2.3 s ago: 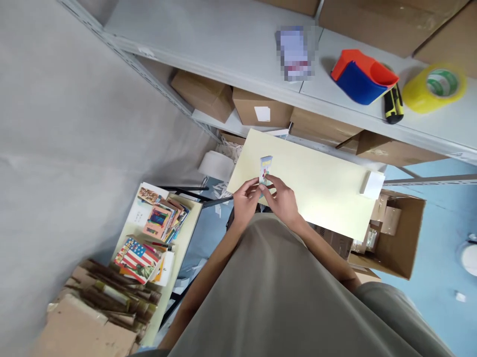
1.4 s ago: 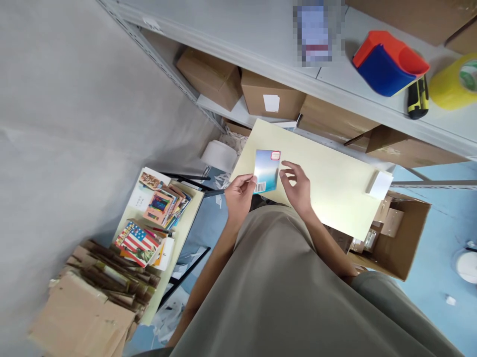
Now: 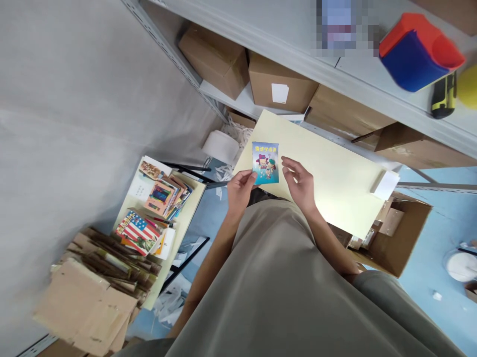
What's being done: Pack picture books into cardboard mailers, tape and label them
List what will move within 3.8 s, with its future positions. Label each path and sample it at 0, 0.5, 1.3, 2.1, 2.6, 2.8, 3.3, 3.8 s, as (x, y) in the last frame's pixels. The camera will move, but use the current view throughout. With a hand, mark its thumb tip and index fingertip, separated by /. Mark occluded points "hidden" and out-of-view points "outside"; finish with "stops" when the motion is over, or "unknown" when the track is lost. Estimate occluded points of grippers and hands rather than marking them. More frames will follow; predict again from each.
small blue picture book: (265, 164) (274, 167) (267, 170) (263, 174) (262, 176) (262, 175) (245, 172) (194, 201)
left hand: (258, 173)/(255, 173) (276, 185)/(274, 177) (268, 182)/(267, 177) (248, 176)/(247, 171) (248, 176)/(248, 179) (248, 175)/(248, 177) (230, 180)/(237, 175) (183, 216)/(199, 209)
right hand: (282, 167)/(279, 160) (279, 169)/(277, 171) (266, 181)/(266, 171) (274, 175)/(270, 175) (273, 175)/(269, 177) (275, 174)/(268, 176) (259, 170)/(258, 168) (199, 189)/(216, 193)

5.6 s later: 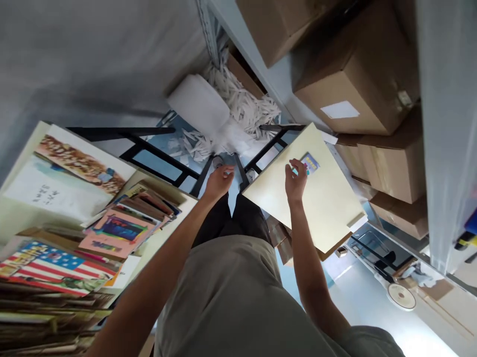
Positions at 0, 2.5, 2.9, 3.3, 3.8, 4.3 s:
white foam wrapping sheet: (235, 137) (222, 137) (224, 141) (240, 161) (298, 205) (353, 242)
left hand: (235, 173)/(235, 169) (223, 148)/(224, 147) unknown

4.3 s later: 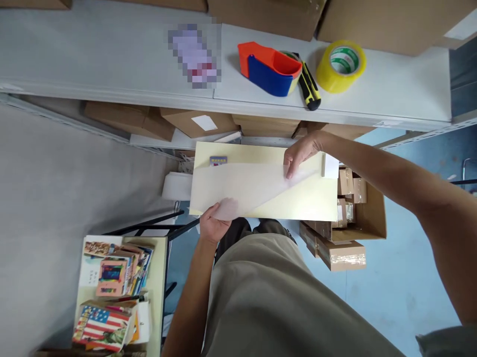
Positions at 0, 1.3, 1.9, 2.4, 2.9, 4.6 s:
small blue picture book: (218, 165) (218, 165) (224, 154) (229, 142) (284, 191) (282, 187)
left hand: (219, 204)/(221, 197) (215, 180)/(214, 179) unknown
right hand: (276, 174)/(281, 170) (222, 181)/(227, 182) (231, 181)/(235, 184) (290, 201)/(292, 201) (291, 200)/(291, 201) (273, 196)/(274, 193)

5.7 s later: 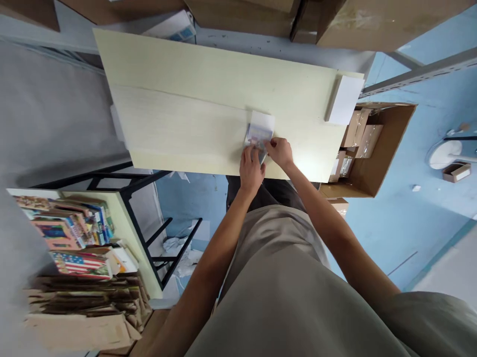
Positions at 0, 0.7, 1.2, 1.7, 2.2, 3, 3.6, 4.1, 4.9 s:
small blue picture book: (258, 141) (253, 143) (239, 144) (236, 143) (237, 146) (239, 140) stops
white foam wrapping sheet: (198, 131) (183, 136) (180, 132) (184, 138) (191, 144) (183, 139) stops
yellow and black utility knife: hidden hidden hidden hidden hidden hidden outside (264, 132) (232, 126)
left hand: (265, 163)/(263, 150) (257, 159)/(255, 153) (236, 156)/(242, 163) (223, 151)/(224, 144) (224, 154)/(226, 148) outside (212, 89)/(220, 73) (228, 149)/(231, 132) (217, 140)/(225, 118)

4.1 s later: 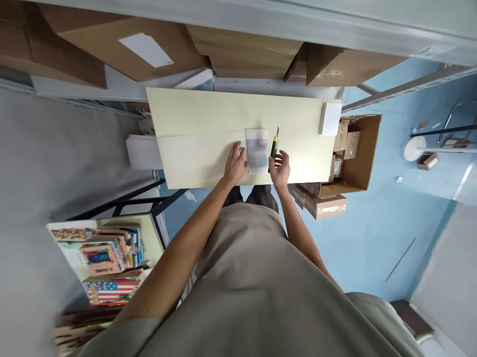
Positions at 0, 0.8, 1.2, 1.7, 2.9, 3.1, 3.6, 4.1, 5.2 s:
small blue picture book: (257, 153) (257, 153) (257, 153) (257, 153) (257, 153) (257, 153) (257, 153) (260, 155) (258, 115)
white foam wrapping sheet: (220, 159) (220, 159) (220, 159) (220, 159) (220, 159) (220, 159) (220, 159) (259, 152) (261, 100)
yellow and black utility knife: (275, 146) (249, 144) (249, 144) (252, 164) (321, 64) outside stops
left hand: (246, 163)/(248, 149) (239, 157)/(243, 139) (242, 156)/(244, 138) (244, 157)/(245, 139) (279, 105)/(290, 80) (318, 50)/(332, 45) (246, 152)/(246, 150) (263, 159)/(257, 155) (267, 151)/(273, 120)
right hand: (271, 157)/(278, 148) (246, 151)/(251, 139) (247, 152)/(250, 139) (250, 172)/(253, 159) (316, 91)/(328, 70) outside (273, 112)/(271, 108) (258, 151)/(261, 152) (256, 130)/(250, 117)

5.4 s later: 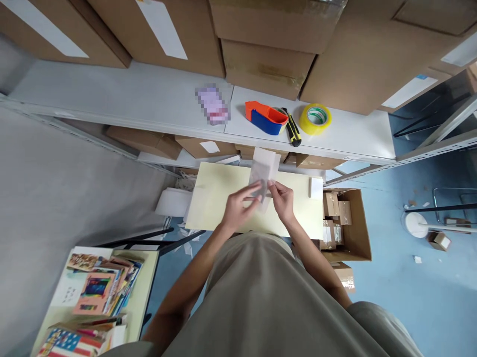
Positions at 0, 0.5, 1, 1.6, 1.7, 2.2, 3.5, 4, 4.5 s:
small blue picture book: (261, 182) (235, 191) (212, 194) (212, 185) (212, 186) (210, 190) stops
white foam wrapping sheet: (263, 177) (234, 188) (208, 189) (210, 184) (209, 184) (201, 187) stops
left hand: (258, 195)/(259, 182) (227, 189)/(229, 192) (206, 190)/(207, 196) (202, 189)/(203, 185) (199, 192)/(201, 187) (189, 238)/(189, 230) outside unknown
right hand: (267, 181)/(266, 192) (248, 184)/(250, 180) (216, 190)/(222, 192) (218, 184)/(219, 185) (218, 183)/(220, 184) (214, 208)/(217, 209) outside outside outside

